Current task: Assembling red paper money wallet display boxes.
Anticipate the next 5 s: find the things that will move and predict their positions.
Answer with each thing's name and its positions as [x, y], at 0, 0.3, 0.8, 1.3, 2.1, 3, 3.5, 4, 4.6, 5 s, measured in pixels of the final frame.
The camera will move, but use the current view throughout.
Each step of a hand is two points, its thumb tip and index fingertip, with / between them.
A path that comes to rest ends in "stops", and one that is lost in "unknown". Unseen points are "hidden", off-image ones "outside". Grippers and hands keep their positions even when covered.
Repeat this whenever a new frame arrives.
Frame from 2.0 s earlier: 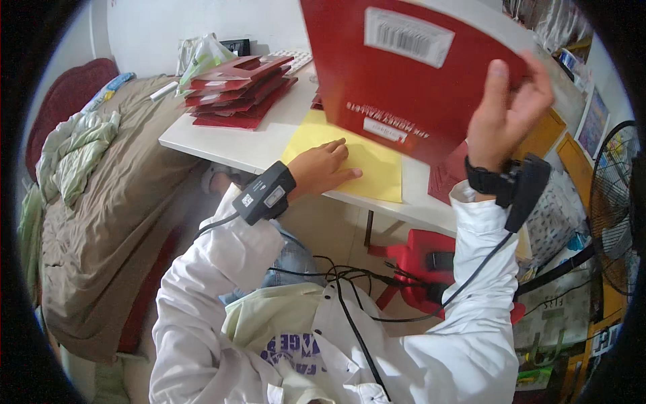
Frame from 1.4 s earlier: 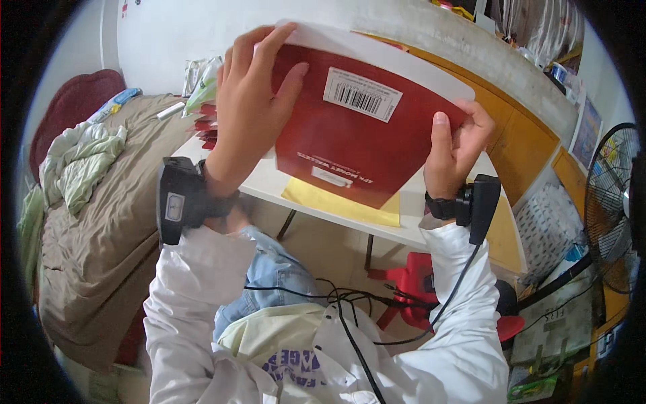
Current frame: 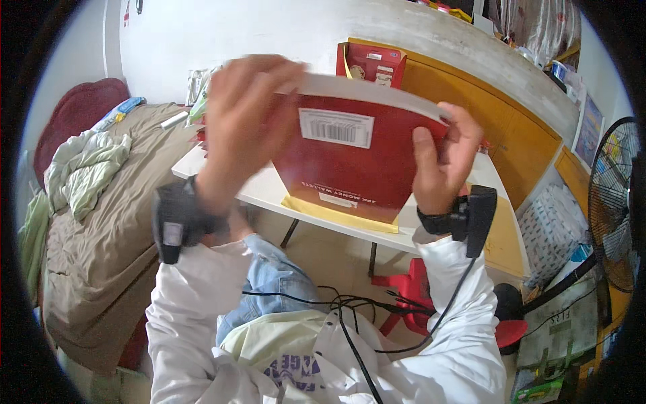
red money wallet box: [343, 151] [348, 150] [344, 155] [340, 160] [355, 129] [357, 146] [365, 126] [359, 173] [339, 168] [342, 163]
left hand: [287, 90]/[299, 68] [256, 100]/[249, 86] [249, 108]/[253, 94] [242, 104]/[250, 90] [282, 82]/[293, 71] [320, 87]/[335, 75] [326, 91]/[325, 96] [325, 195]/[327, 171] [318, 219]/[323, 196] [335, 219]/[343, 201]
right hand: [415, 132]/[442, 105] [437, 123]/[462, 96] [434, 127]/[438, 96] [429, 121]/[429, 93] [456, 106]/[458, 74] [428, 102]/[429, 89] [444, 116]/[449, 104] [412, 187]/[420, 165] [369, 218]/[368, 200] [362, 220]/[363, 208]

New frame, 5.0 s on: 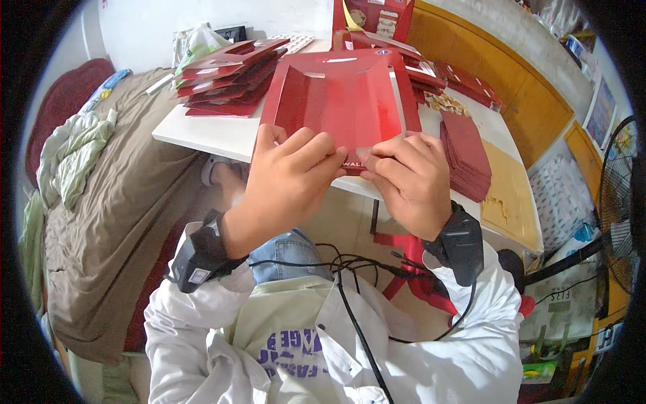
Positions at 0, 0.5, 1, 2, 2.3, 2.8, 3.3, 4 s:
red money wallet box: [341, 106] [337, 145] [333, 144] [324, 146] [324, 144] [341, 99] [363, 85] [315, 153]
left hand: [333, 174]/[343, 153] [307, 186]/[310, 164] [289, 192]/[284, 167] [277, 187]/[281, 174] [276, 178]/[280, 166] [245, 75]/[259, 45] [301, 4]/outside [356, 54]/[359, 40]
right hand: [367, 176]/[368, 161] [378, 189]/[378, 170] [378, 183]/[379, 172] [378, 195]/[375, 174] [382, 185]/[378, 166] [445, 96]/[459, 59] [469, 35]/[475, 9] [370, 99]/[381, 57]

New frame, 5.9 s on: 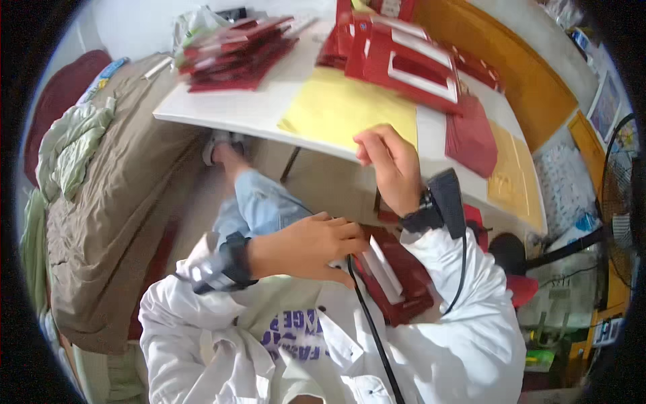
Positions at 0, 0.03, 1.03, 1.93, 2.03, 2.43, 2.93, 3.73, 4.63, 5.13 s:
red money wallet box: [392, 273] [389, 274] [391, 271] [364, 167] [349, 163] [334, 150] [318, 163] [304, 165] [308, 151] [311, 142]
left hand: [348, 271]/[363, 231] [346, 280]/[362, 244] [360, 291]/[375, 276] [281, 79]/[277, 42] [326, 91]/[341, 53] [330, 85]/[328, 68] [368, 80]/[361, 71] [337, 94]/[326, 100] [330, 98]/[315, 102] [331, 91]/[319, 93]
right hand: [370, 136]/[361, 141] [364, 139]/[355, 145] [414, 165]/[408, 160] [433, 117]/[431, 106] [408, 114]/[406, 101] [394, 111]/[403, 66] [365, 109]/[393, 37] [353, 113]/[365, 68] [375, 74]/[366, 83] [353, 88]/[354, 82]

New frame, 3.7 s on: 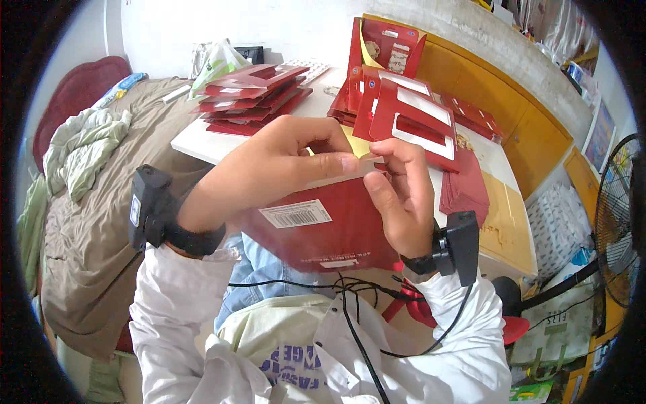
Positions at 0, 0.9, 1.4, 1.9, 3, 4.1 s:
red money wallet box: [318, 220] [322, 208] [324, 200] [316, 208] [316, 208] [326, 225]
left hand: [350, 163]/[340, 165] [344, 164]/[330, 166] [345, 158]/[334, 157] [326, 159]/[307, 165] [315, 184]/[311, 172] [286, 200]/[278, 191]
right hand: [362, 179]/[374, 140] [382, 146]/[374, 153] [363, 157]/[364, 150] [365, 156]/[367, 148] [345, 169]/[348, 164] [332, 185]/[333, 173]

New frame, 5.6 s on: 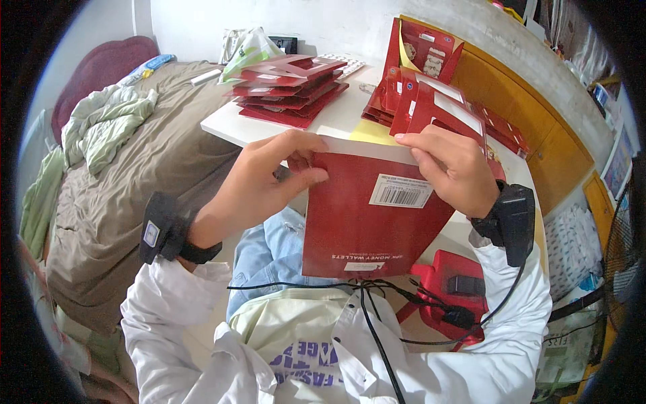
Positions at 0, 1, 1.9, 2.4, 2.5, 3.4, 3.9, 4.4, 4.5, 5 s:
red money wallet box: [371, 210] [384, 207] [345, 249] stops
left hand: [316, 180]/[319, 148] [299, 154]/[313, 124] [298, 193]/[297, 196] [315, 197]/[313, 194] [312, 198]/[311, 195] [318, 208]/[318, 201] [317, 219]/[317, 196] [300, 207]/[308, 197] [293, 202]/[306, 200] [289, 201]/[304, 201]
right hand: [415, 156]/[401, 135] [468, 164]/[487, 147] [410, 190]/[405, 186] [410, 189]/[406, 187] [409, 191]/[406, 189] [387, 219]/[392, 199] [391, 215]/[395, 201] stops

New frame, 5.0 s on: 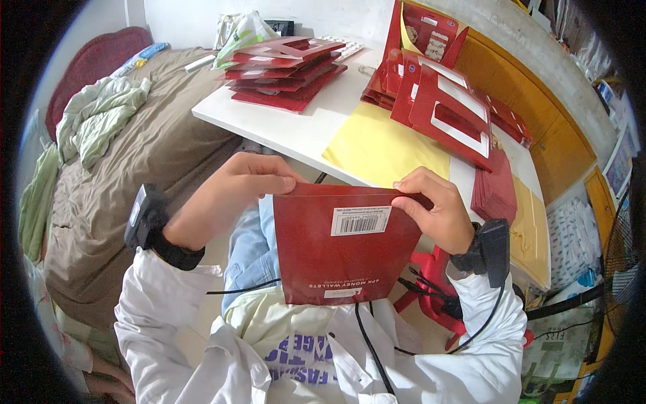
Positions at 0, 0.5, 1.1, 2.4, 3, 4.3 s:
red money wallet box: [345, 245] [346, 248] [348, 249] [341, 228] [344, 230] [345, 241]
pile of flat red window boxes: [448, 111] [448, 111] [448, 111] [433, 84] [432, 79] [439, 82]
yellow paper sheet: [384, 151] [384, 151] [384, 151] [384, 151] [384, 151] [397, 173]
left hand: [283, 189]/[300, 189] [295, 212]/[308, 192] [301, 213]/[322, 194] [292, 201]/[318, 179] [297, 199]/[320, 179] [286, 213]/[318, 196]
right hand: [396, 203]/[402, 191] [395, 205]/[401, 196] [395, 204]/[400, 196] [452, 113]/[444, 97] [450, 105]/[445, 85] [413, 145]/[414, 140]

